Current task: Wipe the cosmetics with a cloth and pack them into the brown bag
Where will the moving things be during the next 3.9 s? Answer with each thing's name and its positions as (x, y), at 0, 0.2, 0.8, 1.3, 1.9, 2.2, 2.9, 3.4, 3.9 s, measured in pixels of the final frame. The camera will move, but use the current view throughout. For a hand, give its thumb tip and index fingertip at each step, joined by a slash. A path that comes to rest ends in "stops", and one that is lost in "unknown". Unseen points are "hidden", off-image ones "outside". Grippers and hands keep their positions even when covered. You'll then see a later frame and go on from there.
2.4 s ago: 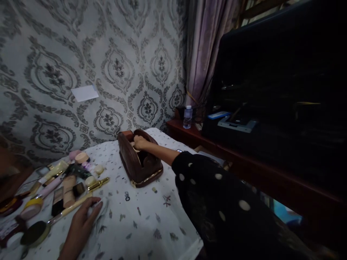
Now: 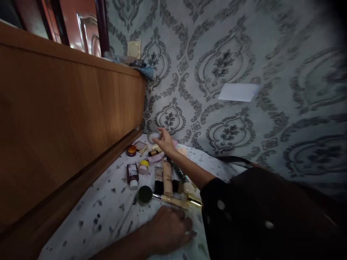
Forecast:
frosted jar with gold lid: (154, 136) (174, 167) (213, 259) outside outside outside outside outside outside
white wiping cloth: hidden hidden (180, 221) (202, 245) (186, 226) (196, 235) (199, 235) (199, 245) (197, 241)
left hand: (193, 235)/(186, 231) (185, 221)/(184, 227) (190, 220)/(187, 211) (217, 248)/(215, 241) (199, 230)/(196, 224) (206, 237)/(207, 230) (208, 244)/(206, 228) outside/(212, 238) outside/(212, 236)
right hand: (154, 139)/(157, 129) (172, 167)/(177, 148) outside/(208, 221) outside/(206, 228) outside/(209, 237) outside/(209, 235) outside/(212, 229) outside/(213, 237) outside/(210, 233)

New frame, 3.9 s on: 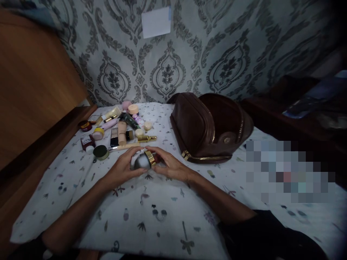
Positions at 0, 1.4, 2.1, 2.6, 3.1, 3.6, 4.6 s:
left hand: (148, 169)/(146, 149) (144, 169)/(144, 147) (144, 167)/(146, 146) (144, 167)/(145, 146) (141, 163)/(146, 146) (134, 152)/(134, 147) (137, 155)/(140, 151)
right hand: (152, 168)/(145, 148) (147, 167)/(145, 148) (146, 161)/(147, 154) (146, 164)/(147, 149) (147, 167)/(147, 147) stops

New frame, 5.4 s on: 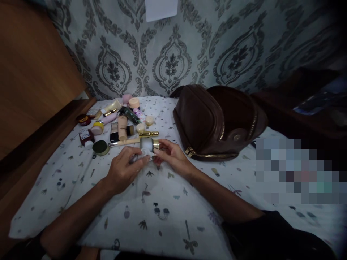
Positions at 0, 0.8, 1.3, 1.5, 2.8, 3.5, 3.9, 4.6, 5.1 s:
frosted jar with gold lid: (149, 147) (153, 145) (150, 160) (149, 157) (152, 147) (152, 144) (154, 144) (157, 149) (156, 154)
white wiping cloth: (141, 158) (142, 163) (135, 148) (133, 148) (135, 148) (137, 150) (143, 158) (142, 153) (142, 156)
left hand: (144, 160)/(149, 158) (142, 161)/(142, 160) (135, 152)/(134, 150) (133, 151)/(132, 148) (137, 152)/(137, 148) (139, 154)/(138, 150) (143, 161)/(148, 160) (140, 156)/(142, 154) (141, 157)/(143, 154)
right hand: (153, 151)/(152, 144) (164, 140)/(160, 148) (158, 147)/(155, 157) (157, 148)/(153, 155) (162, 142)/(156, 145) (157, 145)/(157, 139) (164, 139)/(159, 143) (158, 149)/(155, 139) (150, 170)/(152, 141)

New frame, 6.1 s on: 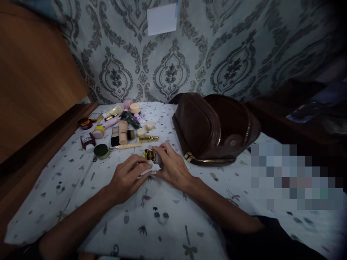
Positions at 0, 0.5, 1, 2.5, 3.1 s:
frosted jar with gold lid: (152, 157) (151, 166) (152, 158) (154, 163) (153, 160)
white wiping cloth: (153, 168) (140, 157) (138, 158) (146, 162) (141, 160)
left hand: (149, 170)/(151, 168) (139, 154)/(143, 153) (140, 155)/(142, 155) (145, 163)/(148, 160) (141, 157)/(144, 155)
right hand: (152, 169)/(150, 149) (152, 173)/(143, 155) (149, 169)/(149, 148) (151, 171)/(145, 151) (150, 171)/(149, 148)

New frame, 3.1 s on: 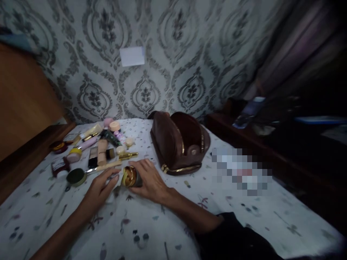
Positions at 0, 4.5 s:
white wiping cloth: (119, 179) (127, 185)
left hand: (119, 176)/(123, 173) (124, 187)/(127, 180)
right hand: (129, 188)/(128, 165) (183, 119)/(179, 127)

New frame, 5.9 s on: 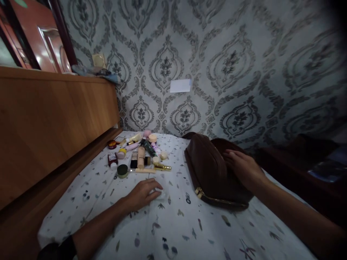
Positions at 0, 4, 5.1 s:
white wiping cloth: (158, 191) (152, 177) hidden
brown cosmetic tube: hidden (141, 144) (172, 201)
left hand: (161, 191)/(163, 191) (146, 137)/(146, 144) (173, 193)/(180, 190)
right hand: (229, 152)/(219, 148) (150, 180)/(152, 169) (162, 198)/(162, 176)

